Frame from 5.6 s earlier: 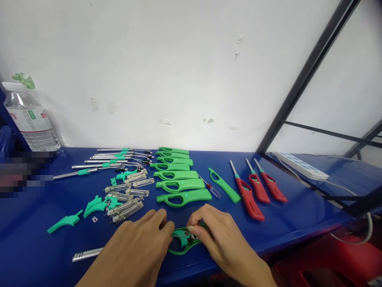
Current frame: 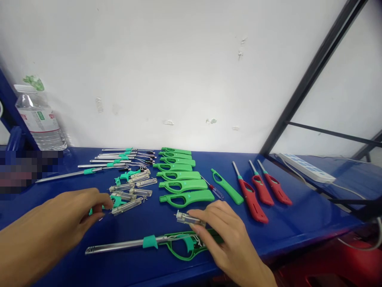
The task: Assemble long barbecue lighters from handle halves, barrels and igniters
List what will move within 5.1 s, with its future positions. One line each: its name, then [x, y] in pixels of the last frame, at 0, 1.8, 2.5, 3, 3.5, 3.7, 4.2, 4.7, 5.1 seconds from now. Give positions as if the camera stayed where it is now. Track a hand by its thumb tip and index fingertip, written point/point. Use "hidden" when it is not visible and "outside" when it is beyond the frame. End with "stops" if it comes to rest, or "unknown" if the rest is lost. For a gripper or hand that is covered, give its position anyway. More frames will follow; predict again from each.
clear lighter fuel tank: [190, 218] [191, 217] [191, 217] [192, 216] [191, 222] [191, 222] [206, 209] [215, 213] [210, 217]
small metal valve lever: [100, 218] [144, 199] [181, 211] [181, 212] [184, 221] [184, 221] [192, 207] [203, 215] [199, 221]
open green lighter handle with metal barrel: [181, 242] [181, 242] [181, 242] [181, 242] [181, 242] [181, 242] [181, 242] [194, 239] [194, 237]
left hand: [101, 206]/[108, 209] [135, 205]/[140, 210] [187, 207]/[184, 213] [184, 203]/[180, 202] [187, 215]/[176, 226] [192, 216]/[168, 229] unknown
right hand: [194, 223]/[187, 216] [195, 222]/[188, 217] [205, 222]/[190, 216] [205, 222]/[191, 217] [203, 224]/[191, 224] [202, 225]/[192, 229] [205, 212]/[201, 209] [218, 209]/[209, 210] [211, 212]/[203, 214]

